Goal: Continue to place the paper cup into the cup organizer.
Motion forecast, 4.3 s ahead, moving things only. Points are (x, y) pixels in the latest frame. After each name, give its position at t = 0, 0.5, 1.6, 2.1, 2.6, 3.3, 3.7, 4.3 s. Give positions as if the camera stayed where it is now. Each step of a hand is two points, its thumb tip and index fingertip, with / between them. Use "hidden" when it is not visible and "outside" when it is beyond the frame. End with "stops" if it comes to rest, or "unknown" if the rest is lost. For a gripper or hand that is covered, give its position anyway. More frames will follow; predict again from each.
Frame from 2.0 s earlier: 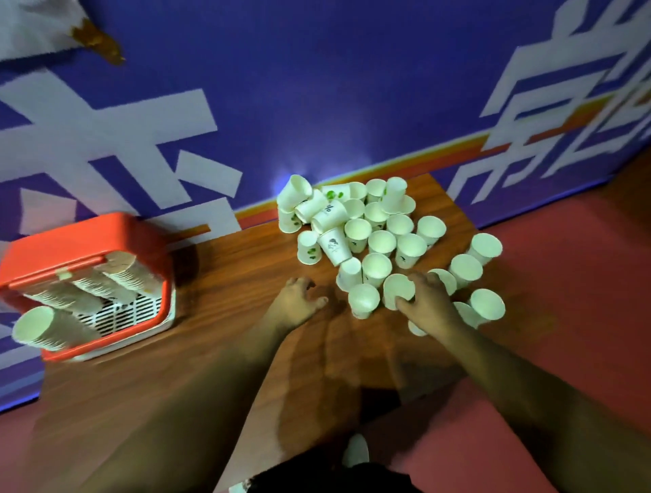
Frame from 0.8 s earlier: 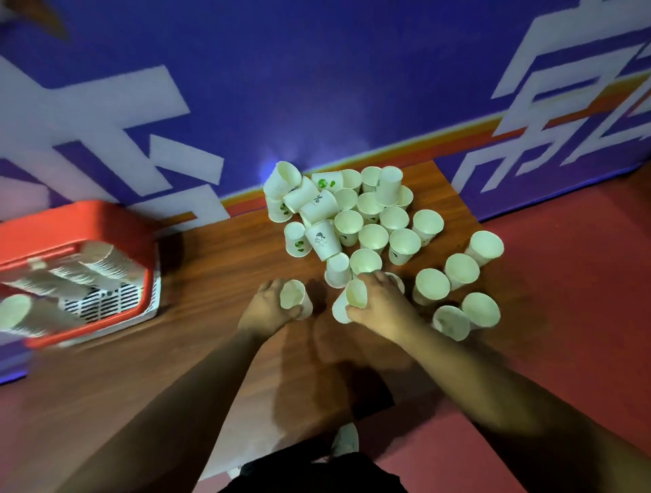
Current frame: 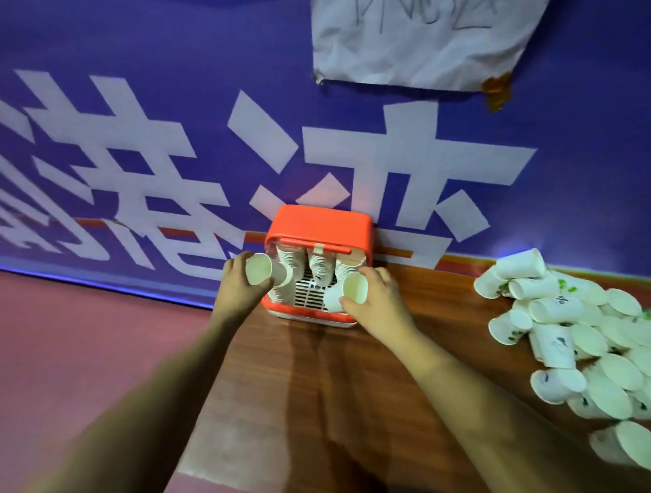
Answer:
white paper cup: (260, 269) (275, 271) hidden hidden hidden hidden hidden hidden
white paper cup: (347, 291) (304, 255) (274, 272) stops
white paper cup with dark print: (557, 384) (557, 384) (557, 384) (557, 384) (557, 384) (562, 379) (559, 387) (504, 386)
white paper cup with black print: (623, 444) (623, 444) (623, 444) (623, 444) (623, 444) (604, 435) (577, 434) (564, 433)
left hand: (274, 281)/(256, 258) (281, 285)/(276, 257) (260, 270)/(267, 266) (279, 317)/(276, 310) (469, 345)/(458, 335) (606, 403)/(560, 346) (587, 397)/(574, 366) (518, 408)/(497, 376)
right hand: (340, 300)/(358, 271) (302, 262)/(321, 240) (273, 288)/(284, 265) (358, 320)/(376, 304) (551, 373)/(570, 361) (624, 439)/outside (599, 447)/(626, 417) (563, 445)/(573, 417)

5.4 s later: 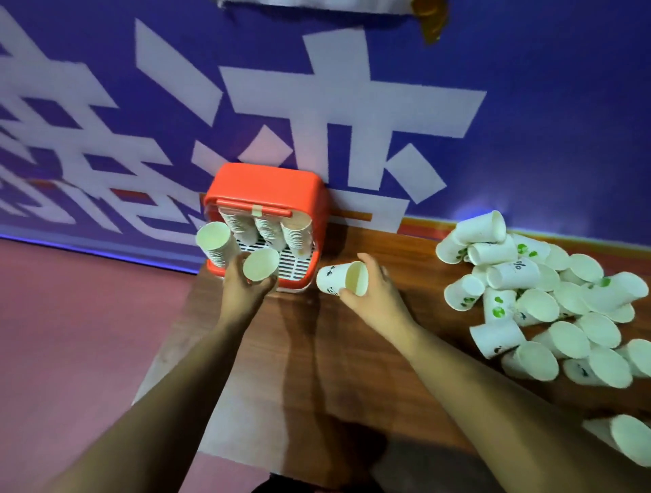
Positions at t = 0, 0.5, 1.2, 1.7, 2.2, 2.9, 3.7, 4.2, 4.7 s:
white paper cup with dark print: (260, 265) (260, 252) (248, 259) hidden hidden hidden hidden hidden hidden
white paper cup with black print: (343, 278) (298, 247) (267, 258) (261, 259) (260, 259) (260, 259) (260, 259) (260, 259) hidden
white paper cup with cartoon print: (497, 337) (497, 337) (497, 337) (497, 337) (497, 337) (497, 337) (472, 330) (323, 269) (246, 254)
white paper cup with dark print: (531, 362) (531, 362) (531, 362) (531, 362) (531, 362) (522, 354) (491, 351) (359, 285) (305, 270)
left hand: (278, 276)/(254, 258) (271, 263)/(255, 243) (228, 269)/(204, 256) (230, 263)/(214, 239) (229, 300)/(218, 292) (462, 330)/(448, 310) (477, 339)/(457, 329) (322, 288)/(309, 270) (255, 260)/(233, 237)
right hand: (340, 291)/(360, 254) (286, 256)/(306, 228) (253, 268)/(272, 238) (249, 269)/(267, 243) (280, 279)/(298, 262) (511, 363)/(543, 346) (490, 360)/(515, 333) (347, 300)/(368, 269) (291, 278)/(310, 249)

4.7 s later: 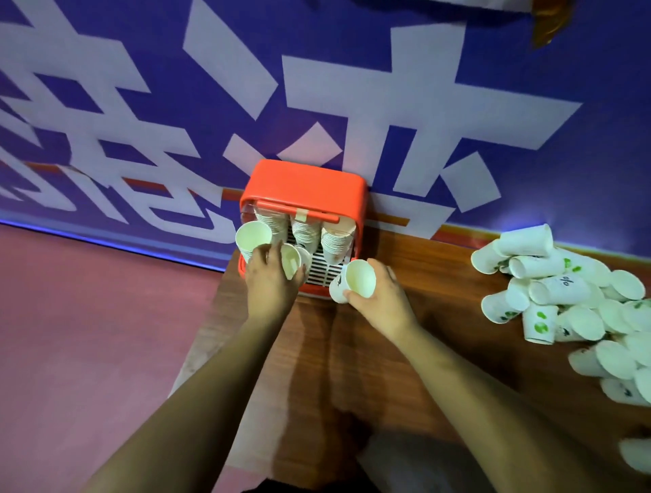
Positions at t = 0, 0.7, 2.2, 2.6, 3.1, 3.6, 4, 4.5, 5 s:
white paper cup with cartoon print: (292, 261) (318, 264) hidden hidden hidden hidden hidden hidden hidden
white paper cup with dark print: (353, 281) (362, 273) (316, 265) stops
white paper cup with green print: (503, 304) (503, 304) (503, 304) (503, 304) (503, 304) (507, 312) (482, 321) (448, 322) (357, 300)
white paper cup with green print: (540, 323) (540, 323) (540, 323) (540, 323) (540, 323) (544, 315) (511, 336) (496, 322) (428, 303)
left hand: (302, 269)/(278, 243) (316, 279)/(314, 246) (305, 272)/(302, 254) (349, 299)/(352, 298) (522, 317)/(500, 289) (523, 319)/(517, 296) (499, 331)/(489, 308) (454, 327)/(455, 321) (367, 310)/(358, 278)
right hand: (346, 292)/(364, 260) (355, 282)/(378, 254) (318, 283)/(327, 252) (424, 308)/(438, 287) (574, 342)/(586, 331) (550, 323)/(563, 326) (514, 347)/(531, 332) (494, 330)/(500, 319) (420, 310)/(438, 278)

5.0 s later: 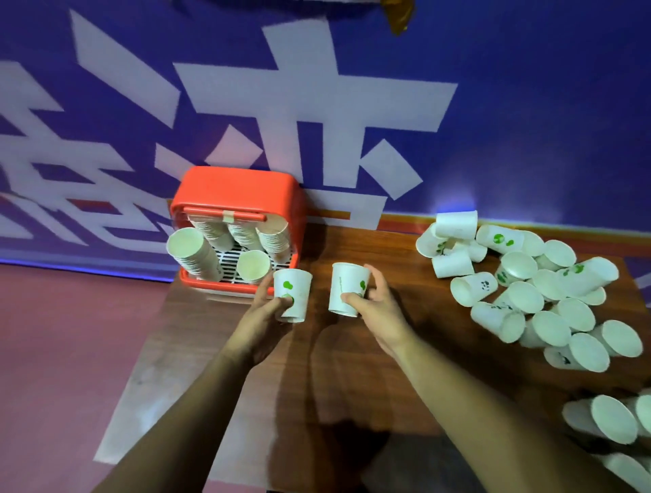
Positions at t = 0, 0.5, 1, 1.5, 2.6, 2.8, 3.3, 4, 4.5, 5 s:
white paper cup with green print: (291, 295) (244, 253) (252, 262) hidden hidden hidden hidden hidden hidden hidden
white paper cup with green print: (349, 289) (316, 280) (304, 274) (244, 244) (254, 263) (247, 264) stops
white paper cup with percent sign: (496, 320) (496, 320) (496, 320) (496, 320) (496, 320) (496, 320) (496, 320) (487, 358) (456, 305) (408, 304)
white paper cup with black print: (473, 289) (473, 289) (473, 289) (473, 289) (473, 289) (473, 289) (473, 289) (473, 289) (486, 295) (457, 304)
left hand: (292, 303)/(285, 273) (252, 266)/(225, 230) (249, 276)/(240, 245) (231, 245)/(229, 225) (243, 275)/(240, 248) (239, 276)/(234, 251) (292, 297)/(294, 288) (451, 369)/(461, 329) (449, 326)/(430, 296) (407, 315)/(386, 283)
right hand: (336, 297)/(361, 264) (301, 286)/(326, 262) (289, 282)/(323, 252) (234, 265)/(252, 230) (256, 277)/(264, 253) (248, 276)/(256, 251) (389, 314)/(399, 297) (475, 364)/(484, 350) (487, 313)/(493, 295) (483, 319)/(465, 296)

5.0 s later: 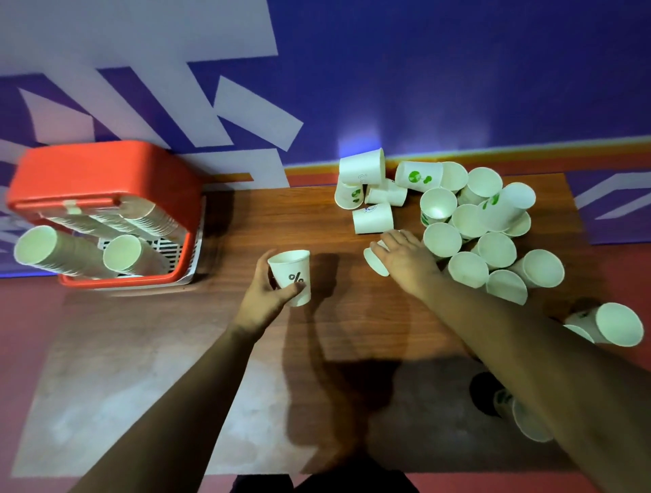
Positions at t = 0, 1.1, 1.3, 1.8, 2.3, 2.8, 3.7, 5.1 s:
white paper cup with percent sign: (292, 275) (85, 242) (107, 247) (74, 252) hidden hidden hidden hidden
white paper cup with black print: (378, 257) (189, 259) (185, 254) (119, 233) (111, 243) (130, 254) stops
white paper cup with blue print: (373, 219) (373, 219) (373, 219) (373, 219) (373, 219) (373, 219) (373, 219) (306, 237)
white paper cup with cartoon print: (441, 241) (441, 241) (441, 241) (441, 241) (441, 241) (441, 241) (441, 241) (342, 249)
left hand: (303, 285)/(280, 252) (109, 260)/(71, 225) (122, 265)/(95, 231) (73, 253)/(75, 229) (86, 255)/(82, 228) (111, 266)/(106, 241) (300, 251)/(300, 238) (303, 244)/(292, 204)
right hand: (401, 271)/(382, 248) (159, 278)/(178, 236) (154, 269)/(174, 230) (95, 258)/(107, 215) (92, 263)/(106, 223) (132, 269)/(139, 232) (397, 263)/(411, 243) (348, 258)/(350, 253)

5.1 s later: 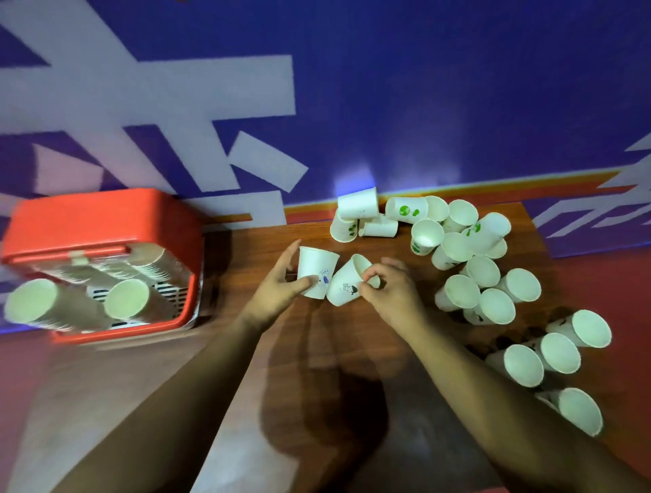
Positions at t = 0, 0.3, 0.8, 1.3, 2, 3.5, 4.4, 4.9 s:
white paper cup with blue print: (316, 271) (210, 298) (73, 290) (120, 296) hidden hidden hidden hidden
white paper cup with cartoon print: (351, 281) (251, 300) (166, 300) (162, 299) (91, 285) (96, 302) hidden hidden
left hand: (318, 278)/(302, 241) (209, 297)/(198, 265) (80, 306)/(49, 275) (123, 311)/(102, 280) (58, 295)/(63, 270) (87, 319)/(86, 301) (506, 380)/(490, 354) unknown
right hand: (360, 289)/(362, 284) (250, 304)/(250, 302) (155, 312)/(173, 264) (149, 303)/(177, 263) (77, 306)/(97, 262) (186, 314)/(209, 279) (557, 428)/(576, 389) (535, 454)/(542, 405)

